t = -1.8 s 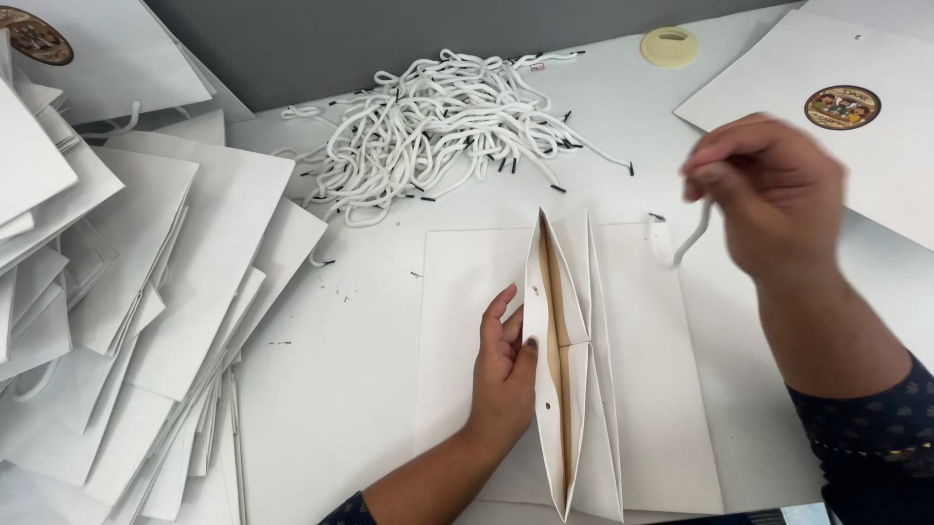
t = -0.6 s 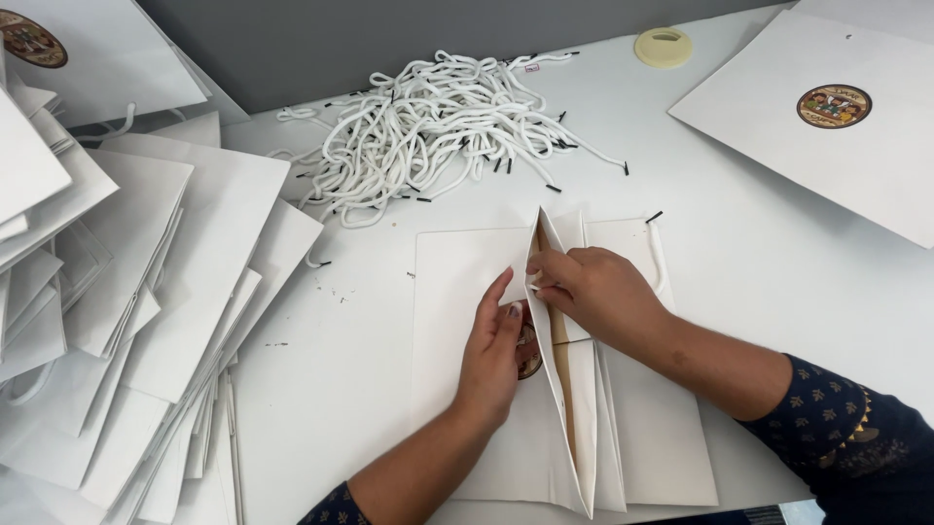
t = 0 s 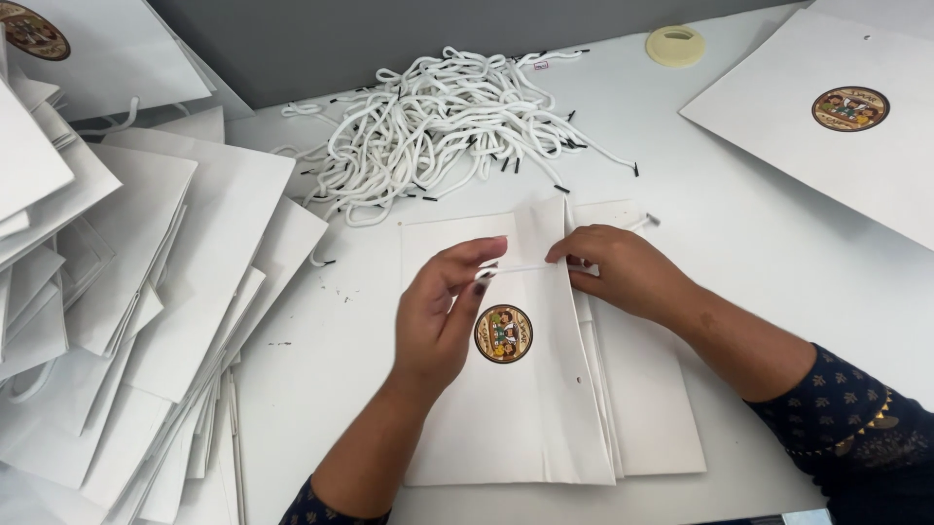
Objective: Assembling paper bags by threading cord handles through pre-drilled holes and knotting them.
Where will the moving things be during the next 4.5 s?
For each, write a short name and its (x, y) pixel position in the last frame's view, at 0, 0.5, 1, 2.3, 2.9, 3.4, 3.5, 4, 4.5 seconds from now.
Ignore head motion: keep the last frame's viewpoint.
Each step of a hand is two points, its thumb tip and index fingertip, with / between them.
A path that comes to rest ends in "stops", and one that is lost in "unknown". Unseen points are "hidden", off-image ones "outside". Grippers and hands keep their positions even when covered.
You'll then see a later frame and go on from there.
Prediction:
white paper bag with round logo: (552, 347) (546, 323) (544, 318) (542, 307) (541, 310) (501, 331) (504, 329) (518, 325) (527, 338)
white cord with black tips: (562, 267) (520, 284) (512, 295) (506, 304) (531, 303) (549, 303) (553, 305) (513, 259) (484, 295)
left hand: (484, 280)/(489, 277) (519, 316)/(514, 321) (549, 340)/(567, 331) (569, 356)/(553, 344) (435, 316)/(427, 316) (578, 333)/(511, 256) (586, 338)/(524, 259) (531, 308)/(549, 247) (489, 310)/(498, 295)
right hand: (570, 278)/(551, 260) (583, 336)/(525, 247) (581, 337)/(527, 245) (595, 347)/(591, 337) (597, 329)/(579, 313) (580, 353)/(544, 310) (587, 340)/(551, 295) (613, 290)/(596, 254) (579, 306)/(543, 282)

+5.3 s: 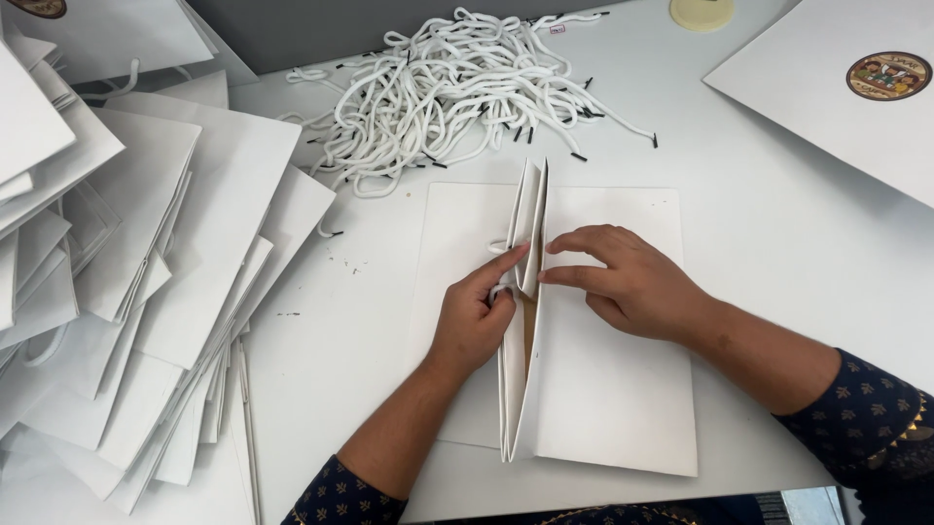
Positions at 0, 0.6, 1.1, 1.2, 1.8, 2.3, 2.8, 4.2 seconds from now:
white paper bag with round logo: (543, 324) (549, 320) (559, 314) (561, 313) (562, 312) (566, 311) (568, 310) (581, 309)
white cord with black tips: (499, 289) (495, 283) (522, 283) (537, 280) stops
white cord with black tips: (597, 106) (597, 106) (602, 99) (594, 69) (561, 131) (568, 140) (570, 138) hidden
left hand: (505, 297)/(527, 245) (503, 296)/(515, 270) (529, 287)/(542, 253) (546, 284)/(553, 249) (552, 284)/(559, 249) (548, 284)/(555, 248) (546, 285)/(553, 248) (546, 289)/(553, 258)
right hand: (587, 286)/(546, 276) (583, 265)/(595, 262) (660, 132)/(664, 128) (689, 93)/(686, 95) (578, 228)/(581, 218) (589, 236)/(591, 227) (594, 235)/(594, 228) unknown

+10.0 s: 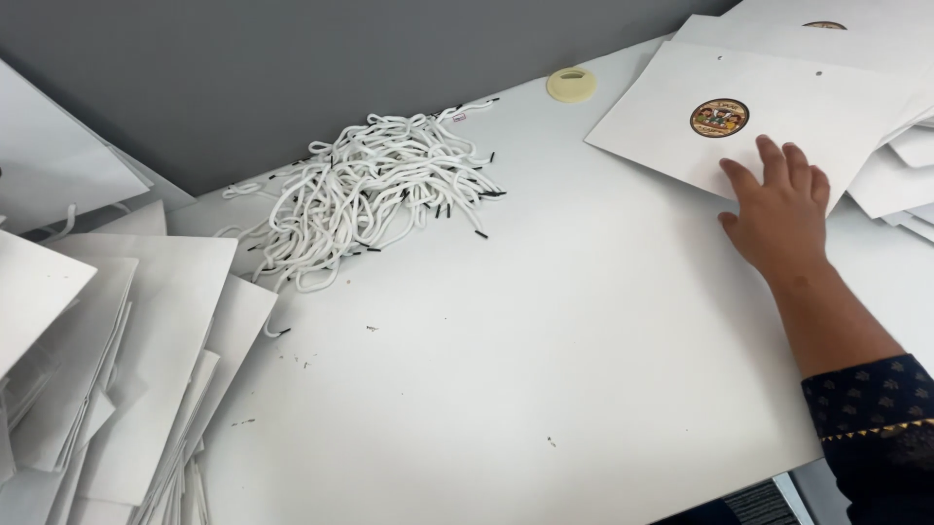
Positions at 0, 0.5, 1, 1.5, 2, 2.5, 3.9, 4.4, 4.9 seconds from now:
white paper bag with round logo: hidden hidden hidden hidden hidden (42, 283) (237, 431) (155, 399) outside
white paper bag with round logo: (752, 124) (703, 309) (662, 330) (661, 332) (605, 357) (547, 376) (568, 363) (562, 346) (557, 333)
white cord with black tips: hidden hidden hidden hidden hidden hidden (341, 513) (322, 471) hidden
white cord with black tips: hidden hidden hidden hidden hidden hidden (324, 465) (313, 435) hidden
right hand: (724, 217)/(735, 165) (695, 418)/(676, 377) (684, 296)/(700, 270) (708, 272)/(702, 274) (625, 318)/(595, 302) (544, 384)/(522, 328) (594, 343)/(590, 296) unknown

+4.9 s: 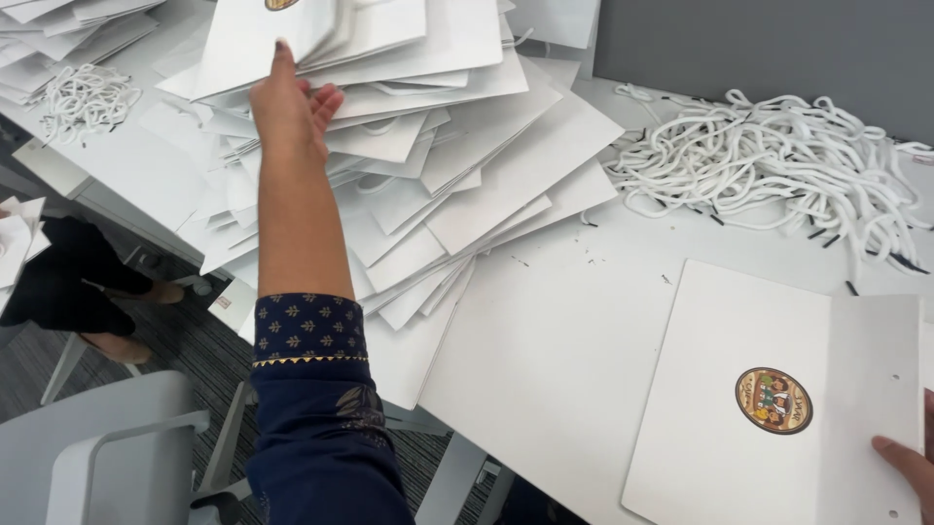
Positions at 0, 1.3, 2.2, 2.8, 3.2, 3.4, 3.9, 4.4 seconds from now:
white paper bag with round logo: (817, 416) (823, 450) (826, 455) (821, 446) (825, 445) (833, 447) (823, 447) (828, 427)
white cord with black tips: hidden hidden outside (846, 383) (830, 375) (816, 365) (818, 349) (842, 338)
left hand: (274, 42)/(283, 66) (793, 393)/(802, 361) (798, 398)/(806, 373) (795, 388)/(802, 348) (799, 390)/(803, 349) (789, 377)/(799, 349) (783, 345)/(787, 347) (760, 348)/(768, 348)
right hand: (880, 446)/(913, 408) (901, 442)/outside outside (857, 365)/(856, 352) (841, 358)/(847, 348) (832, 358)/(830, 345) (875, 368)/(845, 346) (915, 366)/(888, 310)

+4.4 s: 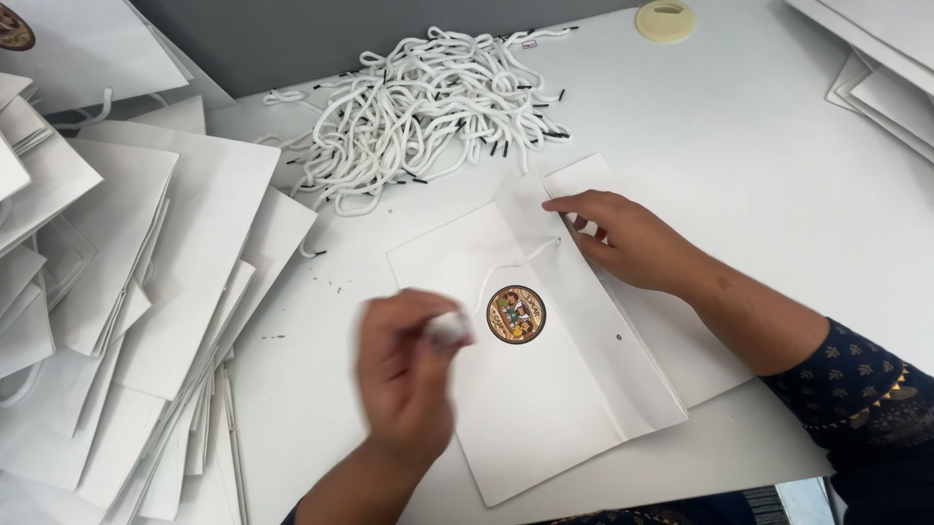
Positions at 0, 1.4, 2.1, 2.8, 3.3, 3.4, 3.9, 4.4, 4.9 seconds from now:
white paper bag with round logo: (566, 321) (568, 323) (568, 320) (569, 320) (541, 336) (539, 337) (553, 324) (557, 322) (563, 318)
white cord with black tips: (485, 284) (500, 291) (496, 291) (488, 316) (547, 335) (537, 336) stops
left hand: (438, 332)/(441, 329) (598, 339)/(610, 316) (609, 345)/(614, 337) (501, 299)/(491, 310) (564, 291)/(502, 243) (547, 289)/(492, 246) (506, 278)/(503, 245) (506, 277)/(514, 244) (527, 277)/(525, 245)
right hand: (584, 241)/(548, 210) (636, 337)/(618, 328) (636, 339)/(620, 334) (640, 300)/(610, 271) (603, 340)/(557, 306) (591, 344)/(541, 307) (568, 291)/(549, 265) (571, 287)/(554, 255) (571, 288)/(553, 253)

